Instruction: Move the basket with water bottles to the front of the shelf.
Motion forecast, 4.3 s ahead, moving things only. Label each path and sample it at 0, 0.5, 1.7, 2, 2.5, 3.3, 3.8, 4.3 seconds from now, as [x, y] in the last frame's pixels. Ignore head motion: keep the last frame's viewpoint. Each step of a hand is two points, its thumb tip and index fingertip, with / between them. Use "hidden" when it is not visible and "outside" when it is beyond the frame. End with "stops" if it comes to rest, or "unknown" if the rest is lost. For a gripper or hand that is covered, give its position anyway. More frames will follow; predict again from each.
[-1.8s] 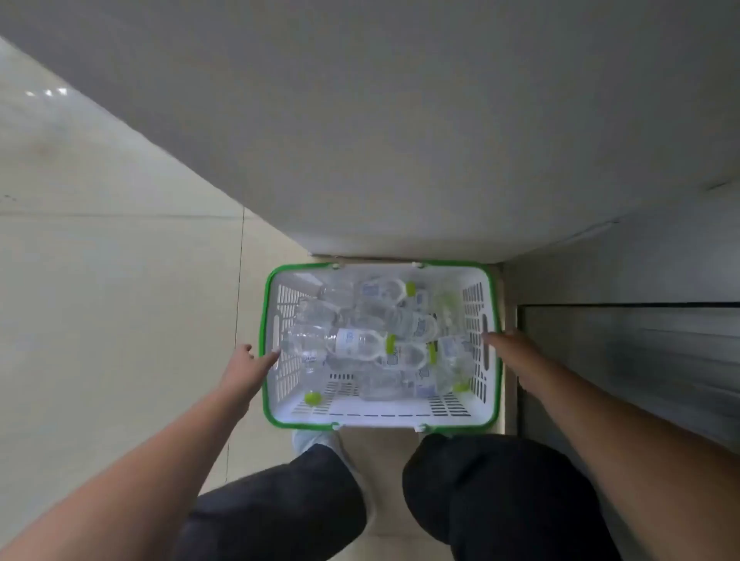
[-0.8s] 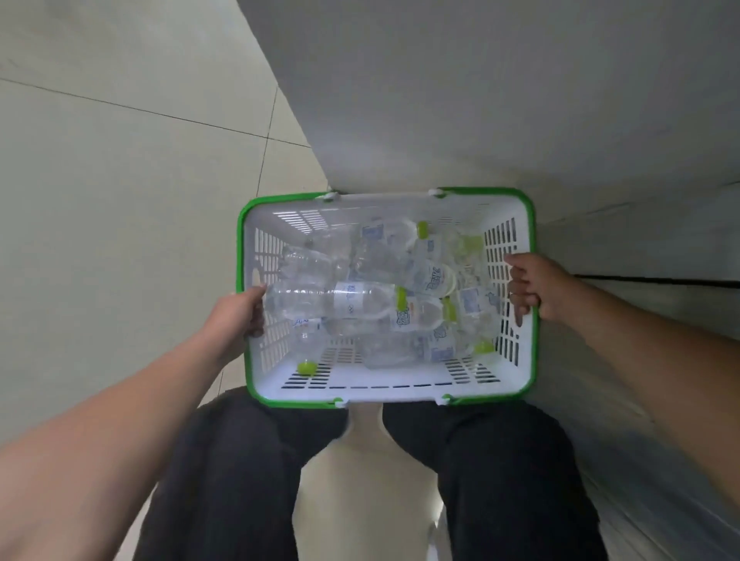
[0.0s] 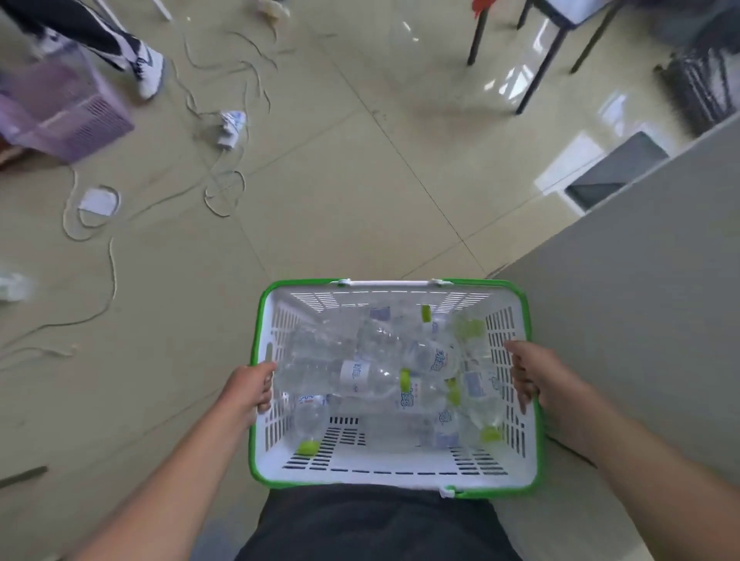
white basket with green rim: [395, 387] [317, 329] [78, 188] outside outside outside outside outside
clear water bottle with green cap: [345, 377] [264, 342] [36, 235] outside outside outside outside outside
clear water bottle with green cap: [407, 350] [316, 294] [49, 172] outside outside outside outside outside
clear water bottle with green cap: [311, 414] [244, 385] [55, 270] outside outside outside outside outside
left hand: [274, 367]/[259, 378] [209, 366]/[189, 374] outside outside outside outside outside outside
right hand: [505, 345]/[524, 360] [398, 251]/[406, 257] [83, 92]/[78, 69] outside outside outside outside outside

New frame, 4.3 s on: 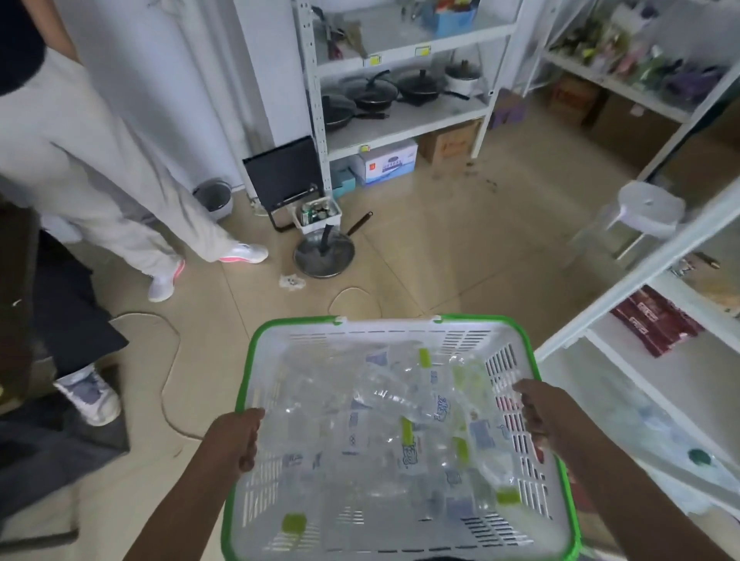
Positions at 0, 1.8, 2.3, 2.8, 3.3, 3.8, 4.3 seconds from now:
white basket with green rim: [397, 442] [499, 76] [568, 80] [633, 85] [625, 121] [597, 191] [554, 260]
clear water bottle with green cap: [345, 428] [479, 72] [556, 77] [628, 82] [636, 124] [608, 193] [564, 259]
clear water bottle with green cap: [410, 399] [514, 78] [580, 89] [643, 99] [631, 139] [603, 207] [557, 274]
clear water bottle with green cap: [302, 470] [452, 82] [536, 79] [613, 76] [630, 112] [606, 179] [561, 245]
left hand: [261, 412]/[249, 429] [455, 62]/[448, 54] unknown
right hand: [513, 391]/[537, 400] [560, 104]/[567, 93] unknown

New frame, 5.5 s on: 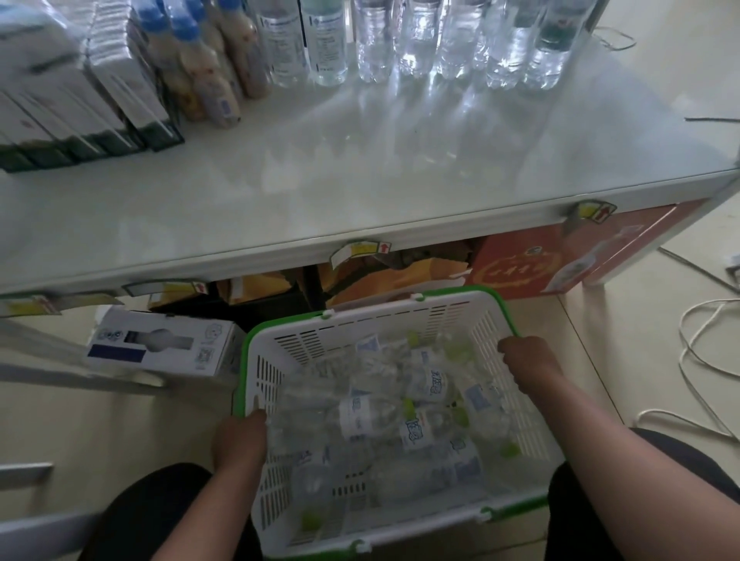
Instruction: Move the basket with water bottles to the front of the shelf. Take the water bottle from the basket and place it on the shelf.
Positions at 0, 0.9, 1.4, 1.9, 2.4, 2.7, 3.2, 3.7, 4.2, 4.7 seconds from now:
clear water bottle with green cap: [345, 416] [346, 415] [346, 417] [346, 418] [350, 414] [291, 369] [183, 198] [131, 55] [190, 101] [199, 95]
clear water bottle with green cap: [405, 379] [391, 367] [412, 370] [393, 376] [393, 369] [401, 379] [314, 289] [243, 90] [249, 87] [253, 86]
clear water bottle with green cap: [312, 468] [299, 478] stops
left hand: [262, 416]/[270, 430] [346, 450]/[343, 390] [346, 446]/[347, 392] [343, 439]/[350, 393] [348, 446]/[360, 394] [322, 411]/[302, 350] [238, 233]/[199, 183] [188, 80]/[133, 31] [226, 119]/[180, 81] [236, 122]/[186, 84]
right hand: [500, 349]/[502, 360] [413, 393]/[401, 357] [422, 366]/[421, 377] [389, 357]/[396, 354] [412, 354]/[399, 369] [386, 376]/[408, 362] [292, 320]/[323, 272] [206, 113]/[264, 57] [227, 110]/[263, 65] [235, 121]/[268, 71]

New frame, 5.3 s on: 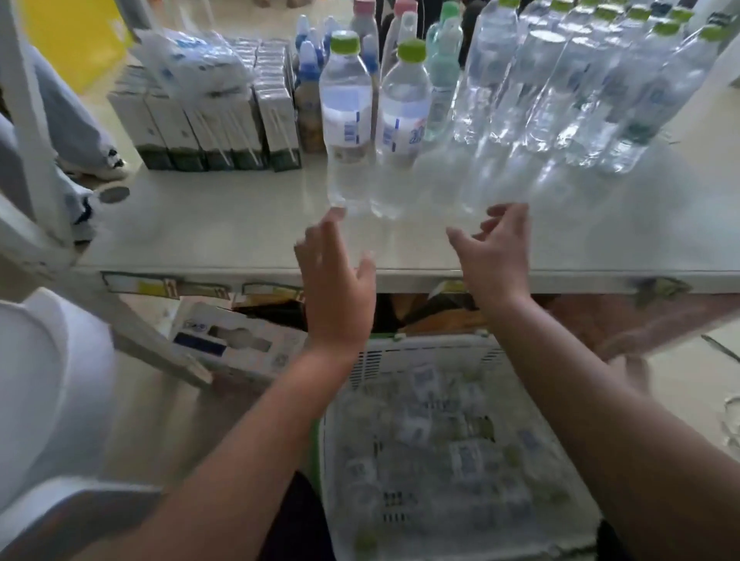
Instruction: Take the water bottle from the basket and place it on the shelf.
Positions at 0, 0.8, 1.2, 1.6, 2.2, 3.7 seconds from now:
clear water bottle with green cap: hidden [409, 420] [407, 414] [407, 414] [431, 368] [448, 150]
clear water bottle with green cap: hidden [454, 455] [445, 451] [438, 452] [453, 414] [508, 147]
left hand: [369, 252]/[345, 215] [376, 448]/[381, 404] [386, 428]/[388, 389] [388, 427]/[390, 390] [428, 398]/[414, 353] [465, 190]/[425, 166]
right hand: [448, 225]/[483, 211] [428, 461]/[431, 471] [410, 423]/[407, 446] [410, 446]/[416, 456] [419, 398]/[429, 412] [476, 185]/[491, 171]

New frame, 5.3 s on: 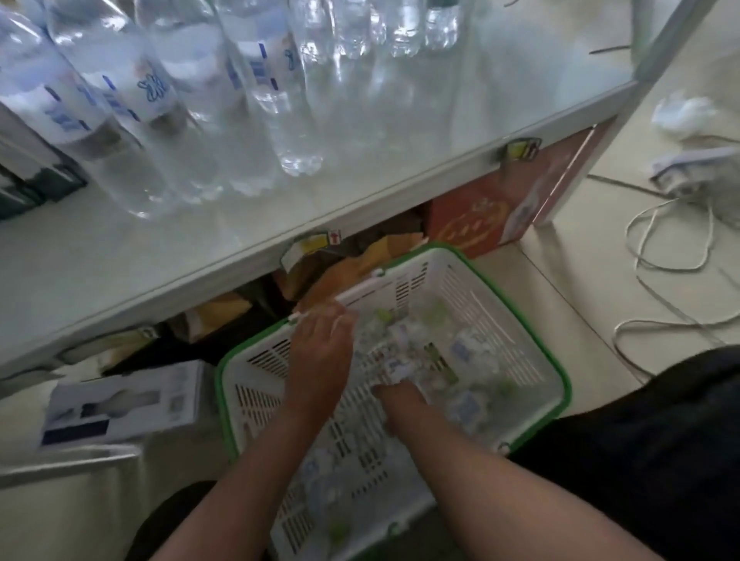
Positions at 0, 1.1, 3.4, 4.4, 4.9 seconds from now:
clear water bottle with green cap: hidden [350, 368] [337, 355] outside outside
clear water bottle with green cap: hidden [389, 396] [412, 368] outside [18, 160]
left hand: [344, 333]/[349, 312] [351, 398]/[334, 368] [344, 361]/[339, 352] outside outside
right hand: [373, 386]/[382, 392] [376, 379]/[367, 393] [421, 347]/[398, 349] outside outside

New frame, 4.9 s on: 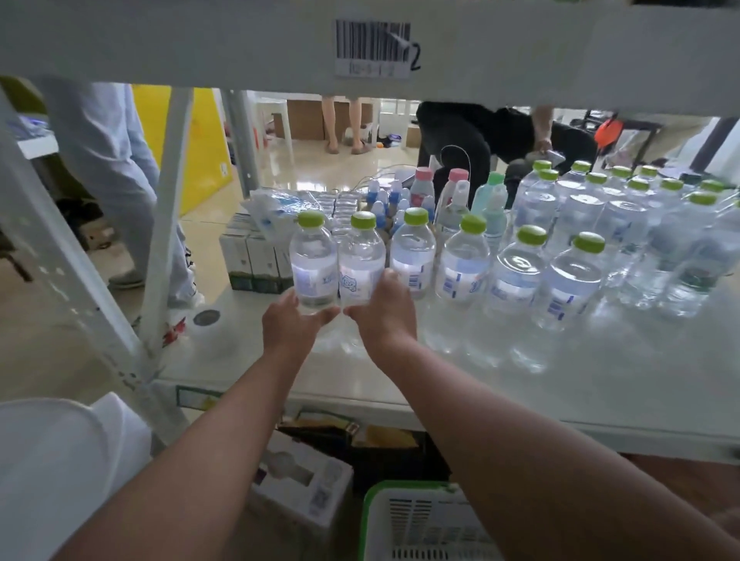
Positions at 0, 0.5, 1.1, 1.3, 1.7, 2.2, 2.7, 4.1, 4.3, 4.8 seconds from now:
clear water bottle with green cap: outside outside outside outside outside outside outside outside outside [450, 553]
left hand: [340, 305]/[314, 293] [340, 309]/[311, 300] [341, 313]/[305, 301] [339, 324]/[287, 301] outside/[429, 530] outside outside outside outside outside/[444, 530]
right hand: [350, 305]/[373, 282] [348, 310]/[382, 286] [373, 354]/[386, 351] [433, 493]/[442, 513] outside outside outside outside outside outside

